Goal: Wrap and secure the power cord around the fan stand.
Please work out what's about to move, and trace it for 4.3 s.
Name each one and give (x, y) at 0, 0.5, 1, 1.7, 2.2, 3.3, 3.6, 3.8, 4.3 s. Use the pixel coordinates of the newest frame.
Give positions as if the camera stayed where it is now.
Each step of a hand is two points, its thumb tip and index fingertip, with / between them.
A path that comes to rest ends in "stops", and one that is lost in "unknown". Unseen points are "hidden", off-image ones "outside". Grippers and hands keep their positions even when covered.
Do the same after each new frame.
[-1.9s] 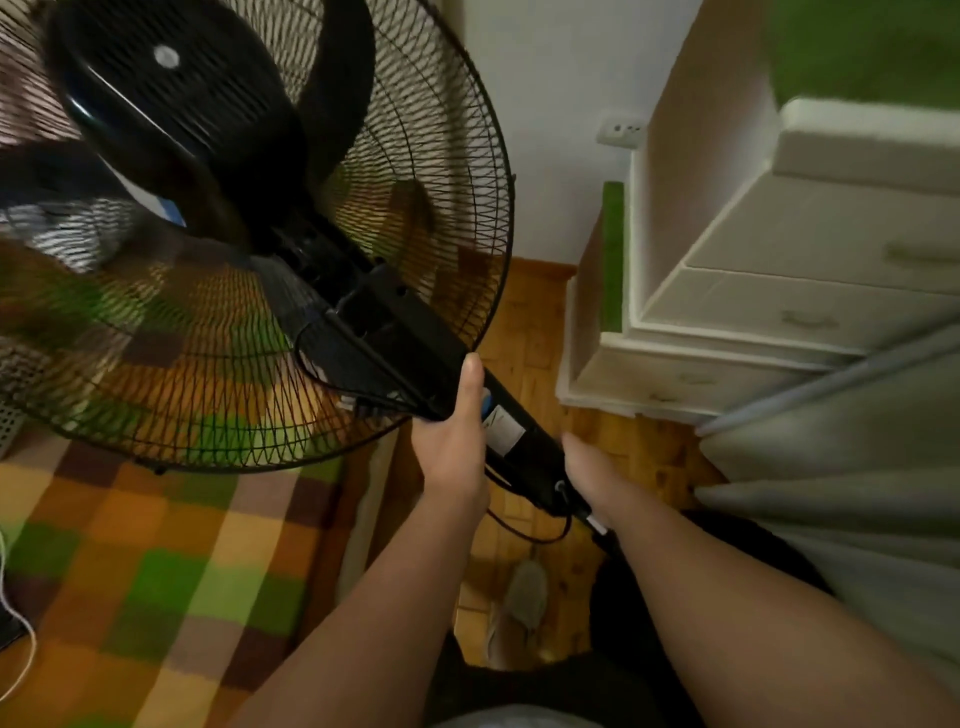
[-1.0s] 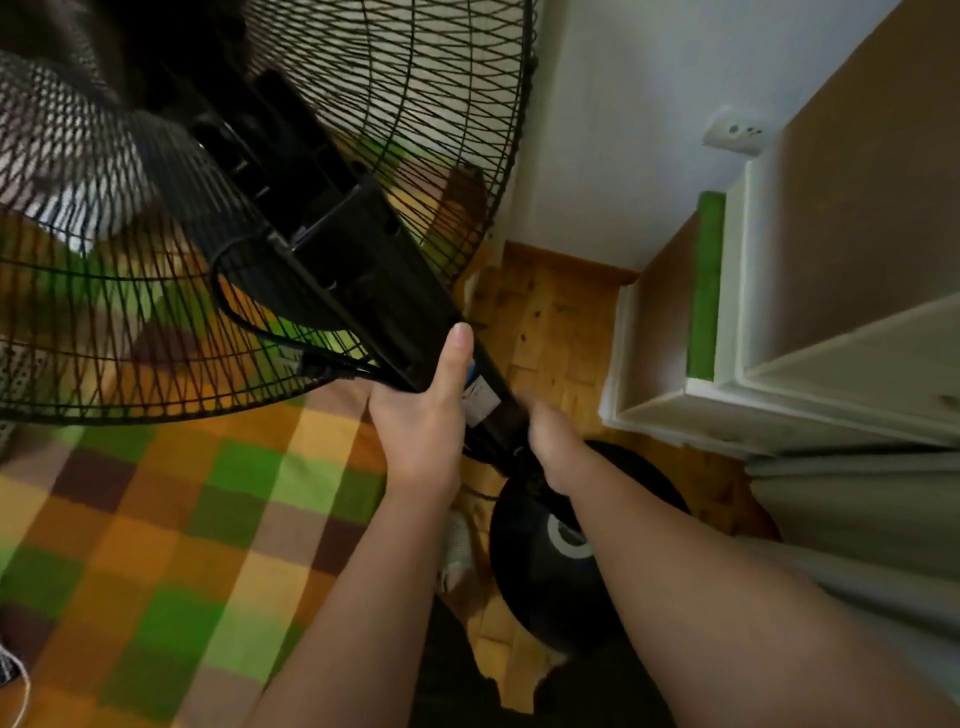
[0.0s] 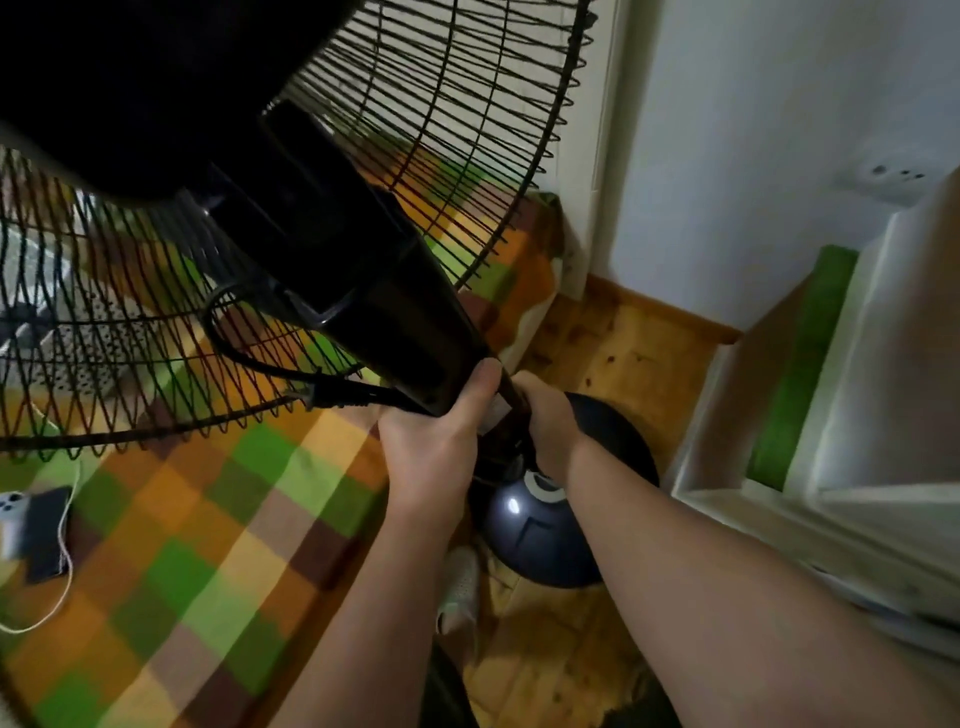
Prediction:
black pedestal fan: (382, 300) (473, 298) (588, 318) (593, 300) (595, 299) (593, 332) stops
black power cord: (322, 387) (392, 364) (470, 365) (498, 355) (513, 361) (582, 481) (642, 501) (649, 513) (673, 549)
left hand: (493, 372)/(478, 354) (551, 349)/(539, 356) (639, 371)/(590, 353) (539, 405)/(554, 388) (567, 383)/(584, 366) (623, 504)/(617, 468) (700, 602)/(680, 544) (709, 605)/(710, 555) (672, 543)/(653, 505)
right hand: (498, 383)/(499, 398) (534, 350)/(523, 361) (610, 372)/(597, 384) (542, 356)/(592, 293) (550, 354)/(599, 303) (567, 448)/(575, 469) (624, 519)/(631, 519) (672, 546)/(688, 534) (724, 571)/(729, 578)

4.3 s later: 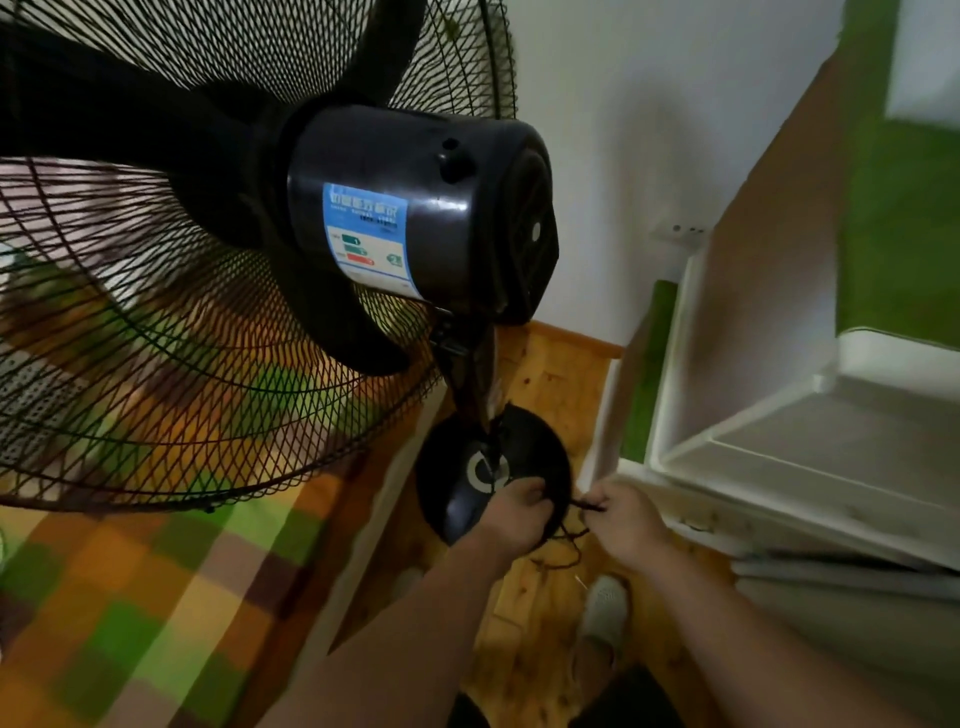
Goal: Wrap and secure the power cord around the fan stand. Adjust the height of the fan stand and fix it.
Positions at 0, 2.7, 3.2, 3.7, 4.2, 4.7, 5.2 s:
black pedestal fan: (465, 360) (462, 358) (462, 386) (468, 387) (463, 402) (465, 399) (473, 379)
black power cord: (567, 518) (509, 448) stops
left hand: (549, 501)/(539, 479) (491, 397)/(497, 373) unknown
right hand: (585, 515)/(584, 516) (443, 384)/(477, 359) (438, 393)/(484, 352) (454, 394)/(486, 356) (450, 403)/(489, 383) (451, 409)/(481, 387) (455, 411)/(480, 379)

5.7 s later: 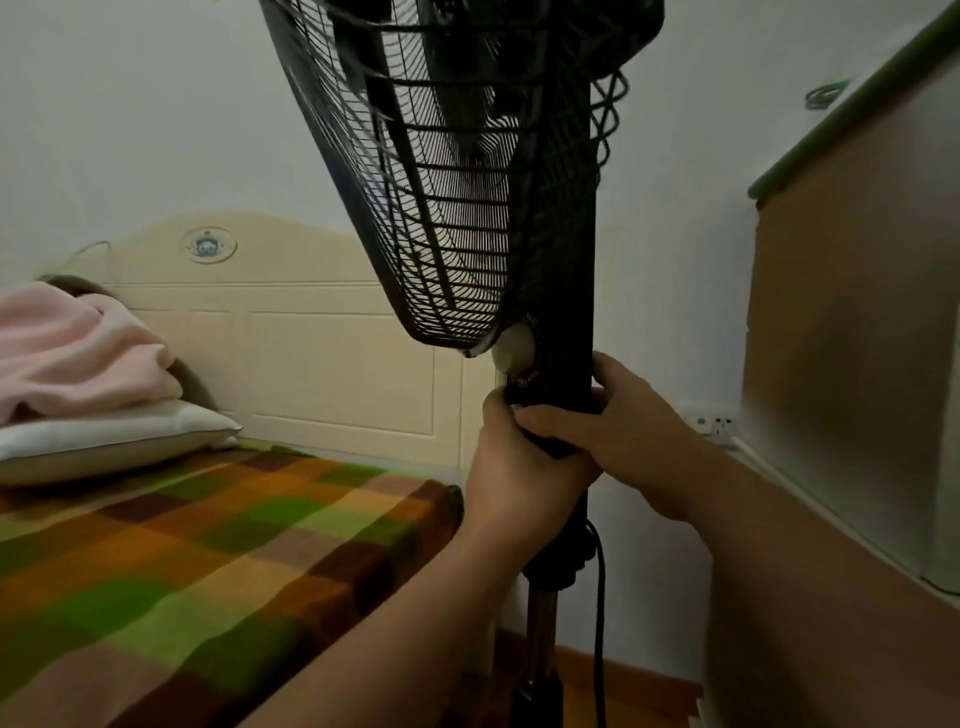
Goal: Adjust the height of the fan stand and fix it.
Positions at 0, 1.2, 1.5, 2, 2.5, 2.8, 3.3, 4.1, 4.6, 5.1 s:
black pedestal fan: (552, 300) (548, 350) (546, 355) (542, 354) (545, 354) (547, 356) (552, 355) stops
left hand: (591, 439)/(539, 385) (593, 463)/(542, 415) (593, 461)/(539, 413) (592, 489)/(541, 422) (583, 505)/(570, 455) (594, 505)/(553, 450) (601, 500)/(550, 445) (612, 499)/(544, 446) (628, 405)/(549, 360) (614, 403)/(549, 355)
right hand: (517, 407)/(543, 355) (531, 406)/(543, 386) (535, 412)/(540, 387) (543, 415)/(546, 401) (559, 428)/(554, 399) (565, 430)/(556, 401) (572, 432)/(558, 398) (479, 681)/(511, 669) (502, 675)/(518, 670) (498, 694)/(513, 682)

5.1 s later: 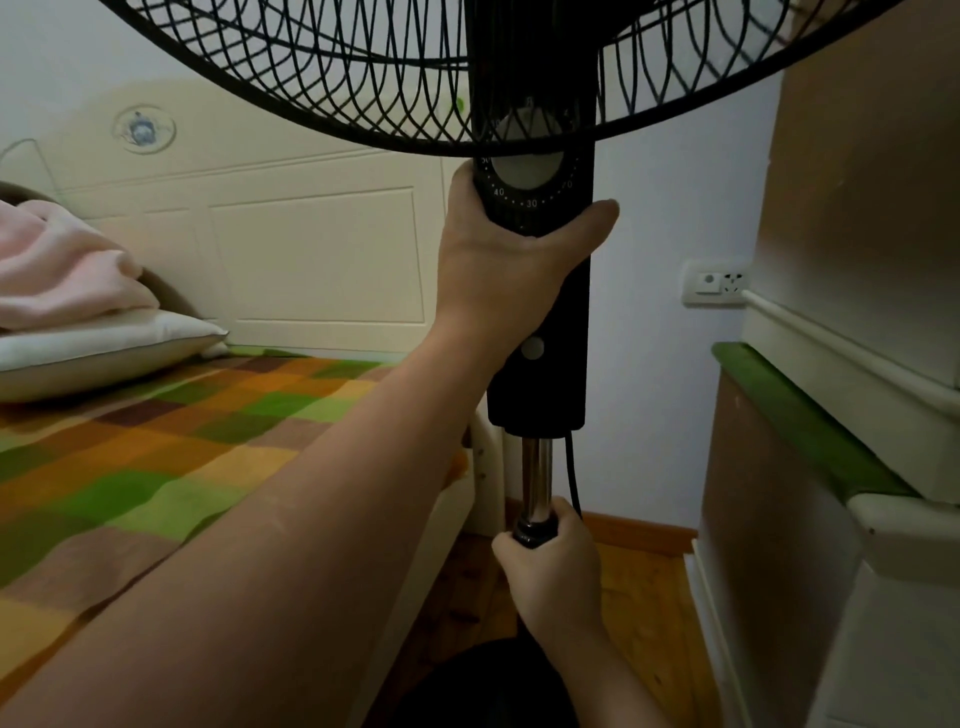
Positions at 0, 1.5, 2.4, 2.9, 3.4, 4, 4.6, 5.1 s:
black pedestal fan: (531, 162) (533, 214) (531, 223) (532, 223) (532, 221) (531, 229) (531, 239) (532, 249)
left hand: (608, 211)/(527, 164) (602, 259)/(531, 215) (604, 266)/(534, 226) (602, 263)/(534, 223) (603, 267)/(535, 227) (598, 270)/(531, 233) (597, 282)/(531, 247) (597, 289)/(535, 255)
right hand: (499, 538)/(512, 527) (501, 559)/(514, 551) (487, 555)/(518, 525) (483, 552)/(522, 534) (489, 551)/(523, 533) (496, 551)/(508, 530) stops

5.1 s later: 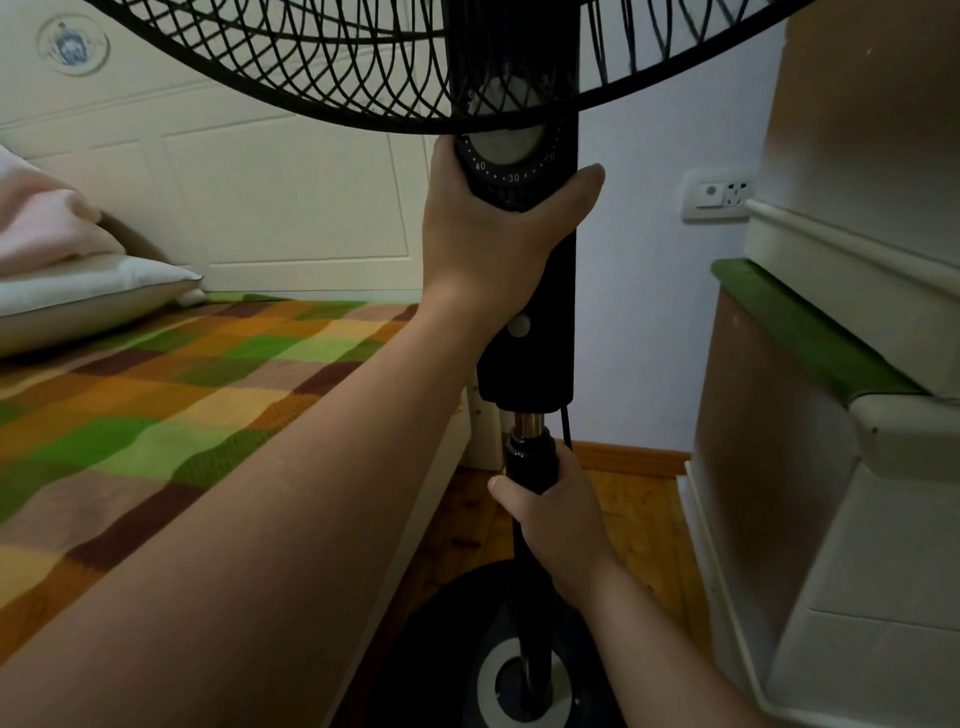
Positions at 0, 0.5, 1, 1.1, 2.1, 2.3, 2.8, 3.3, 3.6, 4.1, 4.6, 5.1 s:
black pedestal fan: (513, 135) (511, 147) (512, 164) (512, 170) (509, 200) (512, 195) (516, 199) (519, 200) (520, 199) stops
left hand: (588, 177)/(516, 140) (587, 190)/(512, 150) (588, 209)/(510, 169) (587, 214)/(509, 174) (587, 239)/(505, 200) (592, 237)/(508, 198) (596, 236)/(507, 202) (593, 237)/(502, 200) stops
right hand: (493, 474)/(505, 450) (492, 473)/(504, 448) (492, 482)/(512, 476) (493, 483)/(512, 477) (485, 476)/(501, 449) (480, 482)/(506, 433) (499, 483)/(519, 489) (482, 455)/(499, 427) (488, 483)/(495, 447) (500, 483)/(520, 492) (488, 474)/(500, 458) (497, 484)/(511, 483)

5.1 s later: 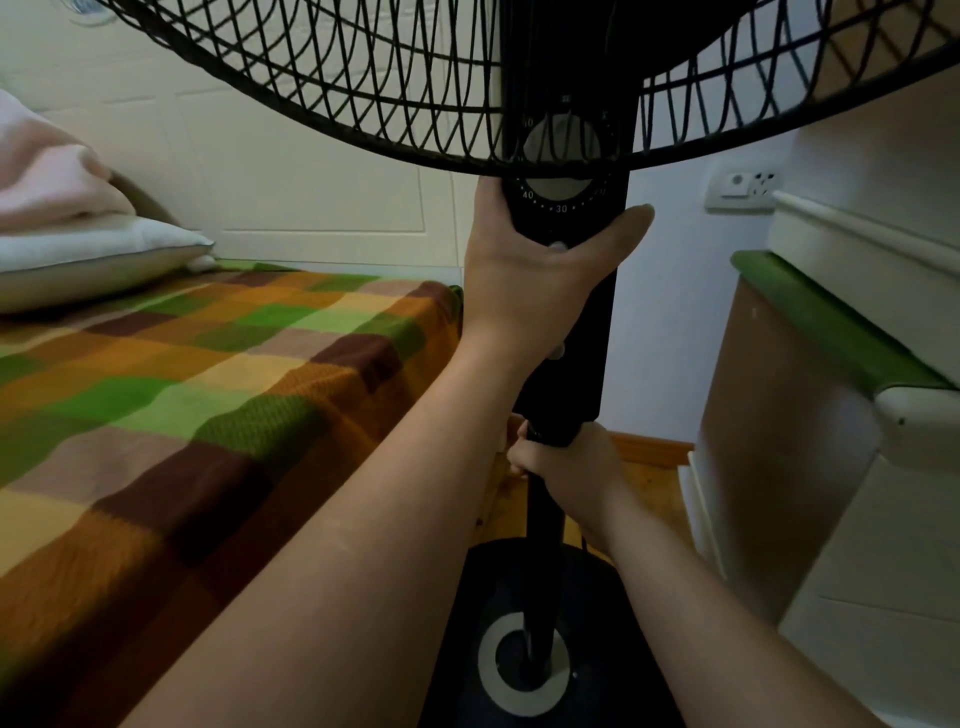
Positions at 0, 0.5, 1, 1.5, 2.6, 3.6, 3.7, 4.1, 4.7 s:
right hand: (517, 459)/(530, 459) (509, 439)/(517, 428) (512, 466)/(514, 459) (509, 443)/(518, 435) (516, 451)/(530, 452) (523, 434)/(533, 442) (520, 431)/(528, 434) (509, 454)/(516, 461) (509, 439)/(517, 438)

